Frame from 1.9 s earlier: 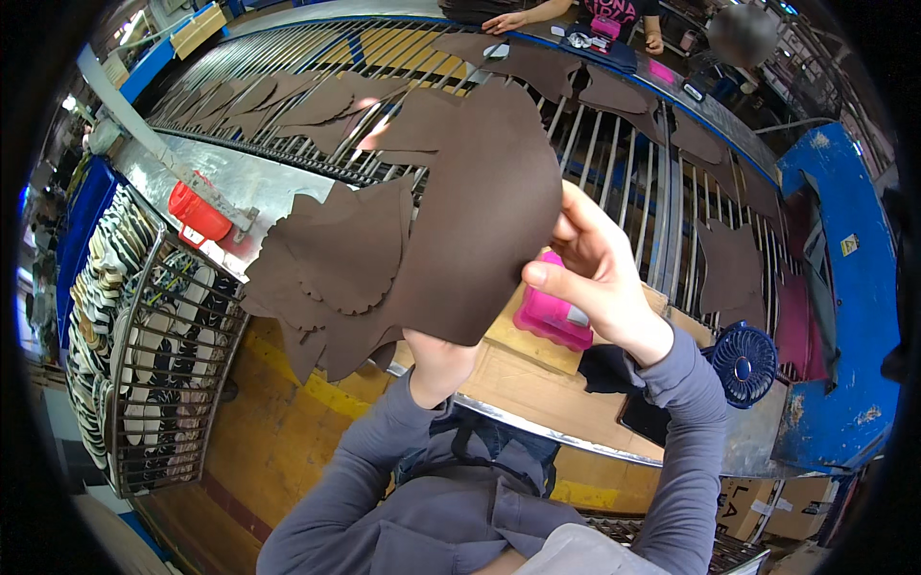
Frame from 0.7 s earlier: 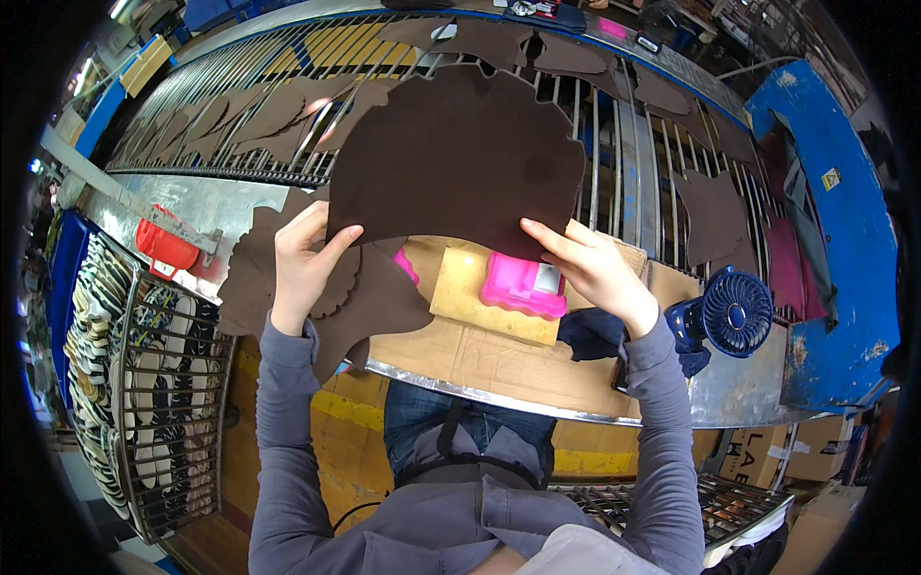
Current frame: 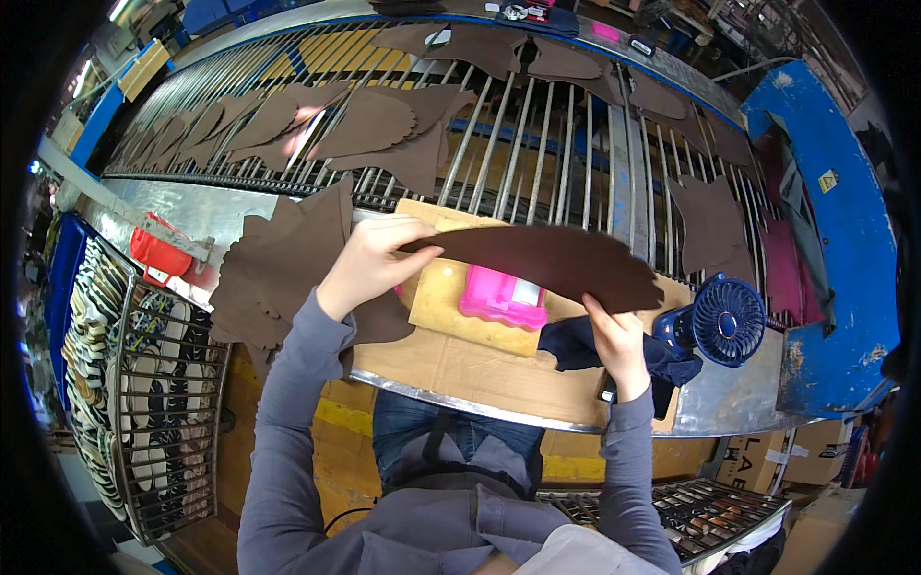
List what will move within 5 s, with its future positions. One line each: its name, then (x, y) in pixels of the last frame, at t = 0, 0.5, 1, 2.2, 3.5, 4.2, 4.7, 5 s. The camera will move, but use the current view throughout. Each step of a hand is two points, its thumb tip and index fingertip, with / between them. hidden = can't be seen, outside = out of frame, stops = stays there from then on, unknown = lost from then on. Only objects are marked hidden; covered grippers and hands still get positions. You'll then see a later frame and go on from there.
brown scalloped leather piece: (544, 263) (653, 319) (654, 257) (647, 200) stops
large brown leather piece: (292, 262) (292, 262) (292, 262) (292, 262) (495, 155) (458, 212) (515, 250) (571, 285)
left hand: (436, 253)/(429, 236) (547, 284)/(555, 271) (585, 209)/(603, 195) (449, 157)/(458, 139) (366, 210)/(356, 191) (336, 241)/(329, 226) (406, 245)/(404, 225) (475, 263)/(478, 243)
right hand: (600, 318)/(581, 296) (664, 365)/(665, 353) (762, 294)/(760, 255) (704, 390)/(707, 378) (529, 275)/(526, 250) (533, 259)/(503, 238) (591, 297)/(562, 274) (608, 329)/(595, 311)

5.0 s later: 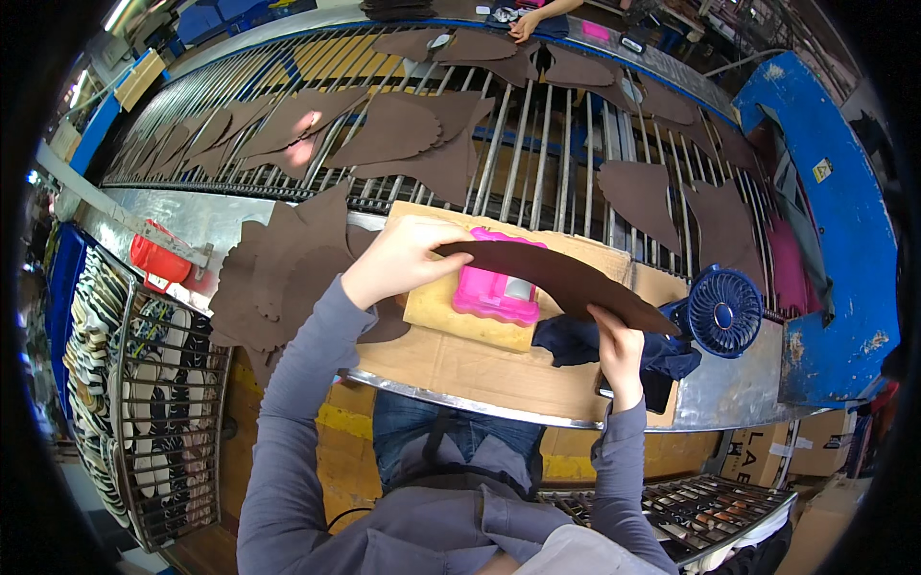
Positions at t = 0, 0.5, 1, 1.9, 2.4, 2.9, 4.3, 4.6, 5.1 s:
large brown leather piece: (561, 279) (666, 308) (619, 167) (650, 215) stops
small brown scalloped leather piece: hidden hidden hidden (316, 282) (325, 302) (373, 264) (482, 222) (555, 266) (663, 317)
left hand: (466, 261)/(468, 241) (571, 290)/(586, 273) (573, 190)/(574, 175) (324, 242)/(315, 212) (273, 294)/(269, 277) (299, 277)/(289, 135) (409, 237)/(408, 228) (484, 261)/(493, 245) (603, 298)/(611, 289)
right hand: (602, 324)/(589, 305) (725, 346)/(729, 338) (669, 187)/(659, 179) (629, 261)/(626, 241) (568, 337)/(554, 316) (535, 283)/(490, 267) (581, 295)/(545, 265) (604, 321)/(591, 304) (693, 367)/(692, 353)

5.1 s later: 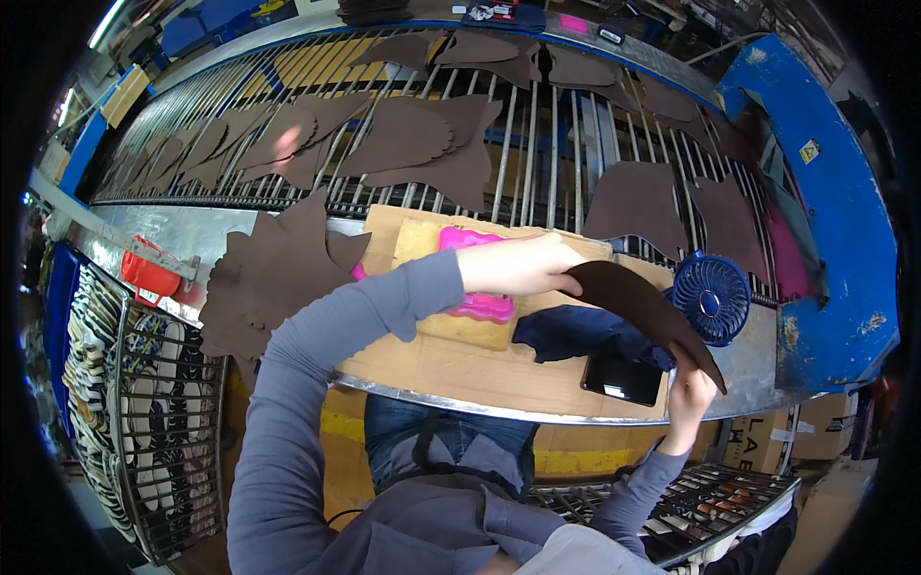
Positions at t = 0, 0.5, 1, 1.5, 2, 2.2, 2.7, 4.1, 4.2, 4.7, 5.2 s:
small brown scalloped leather piece: (645, 309) (575, 139) (633, 142) (635, 162) (635, 162) (635, 162) (635, 162) (635, 162) (635, 162) (628, 176) (623, 189)
large brown leather piece: (281, 266) (281, 266) (289, 280) (302, 278) (232, 210) (391, 199) (397, 193) (628, 319) (640, 315) (640, 154) (673, 190)
left hand: (580, 292)/(589, 283) (502, 99)/(545, 74) (261, 301)/(243, 287) (252, 291)/(244, 283) (224, 223)/(146, 156) (322, 245)/(310, 211) (329, 248)/(328, 240) (561, 290)/(569, 280) (575, 290)/(582, 281) (387, 179)/(393, 157) (311, 250)/(312, 235)
right hand: (681, 358)/(679, 344) (648, 145)/(638, 124) (642, 181)/(650, 171) (634, 149)/(647, 138) (446, 166)/(433, 143) (509, 210)/(503, 175) (493, 257)/(472, 240) (669, 364)/(668, 356) (688, 370)/(688, 353) (650, 193)/(668, 163) (628, 204)/(649, 194)

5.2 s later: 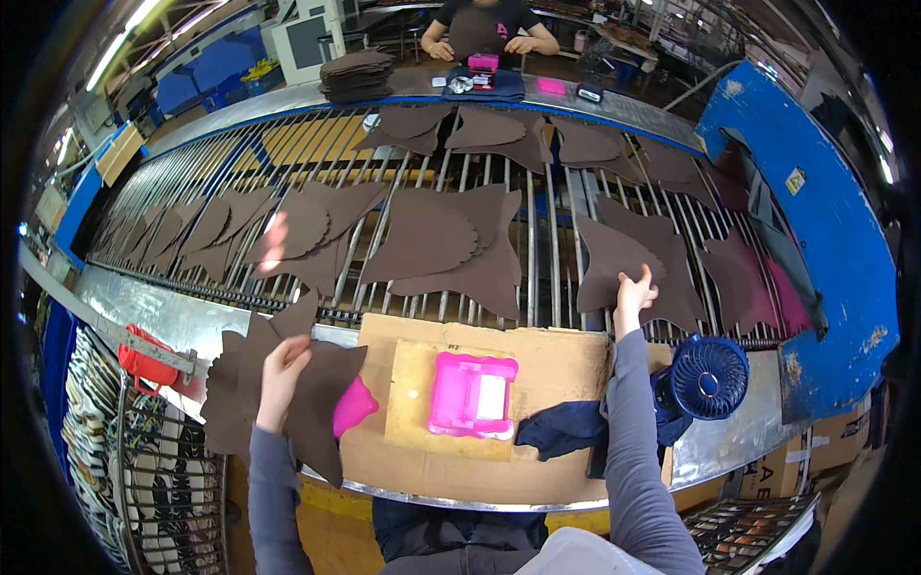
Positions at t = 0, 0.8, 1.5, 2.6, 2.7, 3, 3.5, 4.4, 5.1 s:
stack of brown leather pieces: (443, 247) (460, 241) (322, 226) stops
brown notched leather piece: (295, 388) (295, 388) (254, 404) (388, 304) (390, 304) (393, 303) (482, 375) (637, 274) (549, 231)
left hand: (307, 355)/(307, 339) (431, 251)/(405, 232) (242, 425)/(239, 421) (299, 373)/(293, 358) (299, 372)/(292, 357) (302, 367)/(292, 356) (381, 372)/(375, 358) (579, 300)/(586, 276) (547, 252)/(550, 252)
right hand: (622, 276)/(643, 262) (484, 237)/(493, 221) (323, 307)/(319, 284) (503, 380)/(466, 360) (504, 380)/(465, 360) (512, 378)/(473, 362) (568, 399)/(549, 391) (757, 371)/(754, 342) (741, 424)/(743, 407)

